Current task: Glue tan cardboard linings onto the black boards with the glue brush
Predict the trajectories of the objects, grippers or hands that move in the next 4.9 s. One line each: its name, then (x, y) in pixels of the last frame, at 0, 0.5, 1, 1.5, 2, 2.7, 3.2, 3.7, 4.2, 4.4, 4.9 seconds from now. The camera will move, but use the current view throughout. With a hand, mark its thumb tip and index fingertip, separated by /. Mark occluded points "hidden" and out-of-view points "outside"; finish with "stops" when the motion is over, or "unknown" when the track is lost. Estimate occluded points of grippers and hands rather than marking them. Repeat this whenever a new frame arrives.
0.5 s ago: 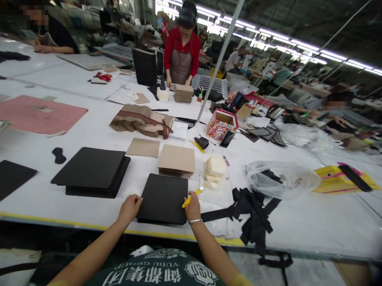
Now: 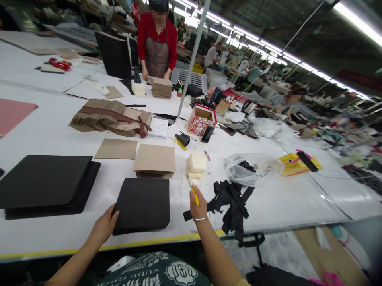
yellow glue brush: (194, 193) (202, 180) (203, 184) (212, 180) (147, 156) (167, 153) (176, 151) (155, 147) (141, 168) (165, 157) (212, 175)
left hand: (119, 211)/(117, 205) (116, 194)/(107, 189) (118, 195)/(114, 189) (136, 181)/(136, 172) (160, 179)/(161, 169) (159, 177)/(162, 169) (159, 178)/(162, 169) (159, 176)/(162, 169) (167, 169)/(169, 163) (160, 167)/(163, 164) (156, 167)/(159, 167)
right hand: (192, 192)/(192, 187) (200, 179)/(199, 180) (200, 183)/(199, 183) (205, 172)/(205, 172) (143, 154)/(143, 156) unknown

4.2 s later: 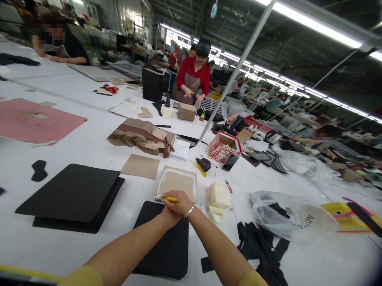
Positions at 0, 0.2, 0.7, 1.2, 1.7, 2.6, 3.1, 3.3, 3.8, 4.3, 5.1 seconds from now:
yellow glue brush: (167, 199) (195, 192) (248, 225) (208, 223) (205, 248) (191, 239) (191, 239) (191, 239) (190, 235) stops
tan cardboard lining: (177, 184) (177, 183) (179, 185) (173, 191) (167, 234) (160, 230) stops
left hand: (189, 201)/(192, 193) (182, 197)/(184, 193) (179, 198)/(182, 198) (173, 211)/(168, 198) (139, 230)/(136, 236) (135, 227)/(133, 236) (137, 228)/(133, 236) (137, 228)/(133, 236) (135, 227)/(132, 235) (135, 228)/(132, 235) (136, 227)/(137, 220)
right hand: (164, 200)/(161, 198) (192, 191)/(189, 187) (250, 219)/(243, 214) (198, 218)/(200, 217) (197, 242)/(199, 243) (185, 236)/(187, 236) (187, 235)/(187, 234) (187, 236)/(188, 234) (185, 234)/(187, 231) (185, 234)/(187, 231) (190, 238)/(190, 232)

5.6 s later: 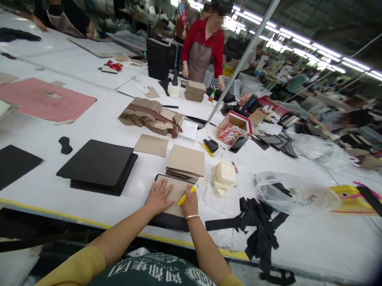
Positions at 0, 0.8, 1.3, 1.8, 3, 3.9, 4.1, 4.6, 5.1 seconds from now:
yellow glue brush: (189, 192) (197, 188) (219, 229) (225, 225) (199, 189) stops
black fabric strip: (221, 224) (221, 224) (225, 228) (208, 226) (177, 183) stops
left hand: (173, 202)/(172, 186) (167, 207)/(172, 198) (168, 209)/(172, 199) (188, 224)/(189, 200) (161, 180)/(158, 186) stops
right hand: (185, 196)/(185, 193) (196, 183)/(195, 187) (213, 230)/(214, 226) (214, 227)/(218, 220) (193, 188)/(195, 185) stops

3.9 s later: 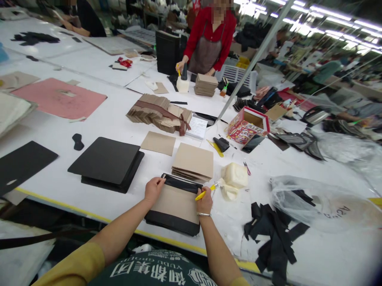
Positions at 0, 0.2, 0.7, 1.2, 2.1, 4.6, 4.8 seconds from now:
yellow glue brush: (207, 191) (208, 193) (207, 191) (207, 190) (199, 195) (191, 199) (187, 197)
black board: (104, 160) (104, 160) (104, 160) (104, 160) (104, 160) (113, 165) (104, 173)
left hand: (164, 180)/(164, 183) (164, 179)/(164, 183) (165, 179)/(163, 184) (166, 179)/(163, 185) (178, 198)/(179, 188) (97, 184)/(82, 185) (73, 190)/(70, 188)
right hand: (200, 190)/(202, 188) (200, 190)/(203, 189) (199, 189)/(202, 187) (199, 190)/(201, 187) (197, 201)/(193, 194) (183, 203)/(182, 196) (177, 203)/(176, 197)

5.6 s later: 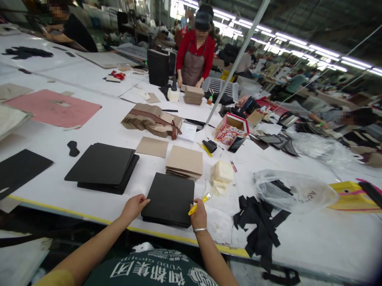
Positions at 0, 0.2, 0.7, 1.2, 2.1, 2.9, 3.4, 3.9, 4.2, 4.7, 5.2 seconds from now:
yellow glue brush: (199, 205) (200, 205) (174, 184) (164, 181) (192, 218) (180, 154) (204, 149) (208, 182) (228, 186) (216, 182) (208, 201)
tan cardboard lining: (185, 160) (185, 160) (185, 160) (185, 160) (185, 160) (185, 160) (185, 160) (185, 160) (185, 160) (188, 151) (177, 194)
left hand: (148, 199)/(144, 205) (149, 199)/(145, 203) (173, 231)/(180, 216) (172, 232)/(179, 216) (173, 232)/(180, 218) (193, 181)/(195, 169) (193, 182)/(195, 169) (190, 171)/(193, 167) (190, 169)/(190, 169) (183, 159)/(181, 155) (154, 189)/(154, 192)
right hand: (193, 205)/(194, 201) (193, 204)/(195, 201) (174, 182)/(172, 183) (165, 178)/(162, 181) (187, 222)/(187, 216) (178, 152)/(178, 153) (204, 146)/(202, 150) (205, 181)/(204, 178) (225, 184)/(222, 180) (212, 178)/(212, 178) (203, 198)/(203, 197)

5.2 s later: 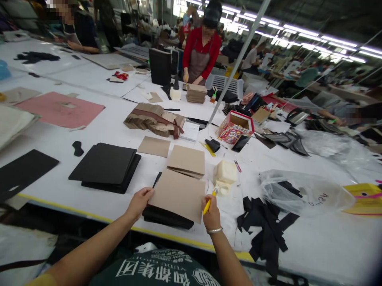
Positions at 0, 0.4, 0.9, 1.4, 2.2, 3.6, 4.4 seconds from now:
yellow glue brush: (209, 203) (201, 200) (198, 198) (199, 198) (197, 196) (191, 208) (161, 198)
black board: (167, 217) (167, 217) (167, 217) (167, 217) (167, 217) (166, 214) (157, 207)
left hand: (154, 189)/(155, 192) (151, 195)/(150, 199) (152, 190)/(150, 196) (154, 191)/(150, 197) (153, 190)/(150, 194) (151, 207)/(150, 191) (150, 208)/(153, 194)
right hand: (204, 199)/(205, 197) (196, 199)/(196, 198) (194, 195)/(194, 196) (196, 198)/(195, 196) (195, 198)/(195, 194) (186, 216)/(186, 211) (160, 207)/(159, 206)

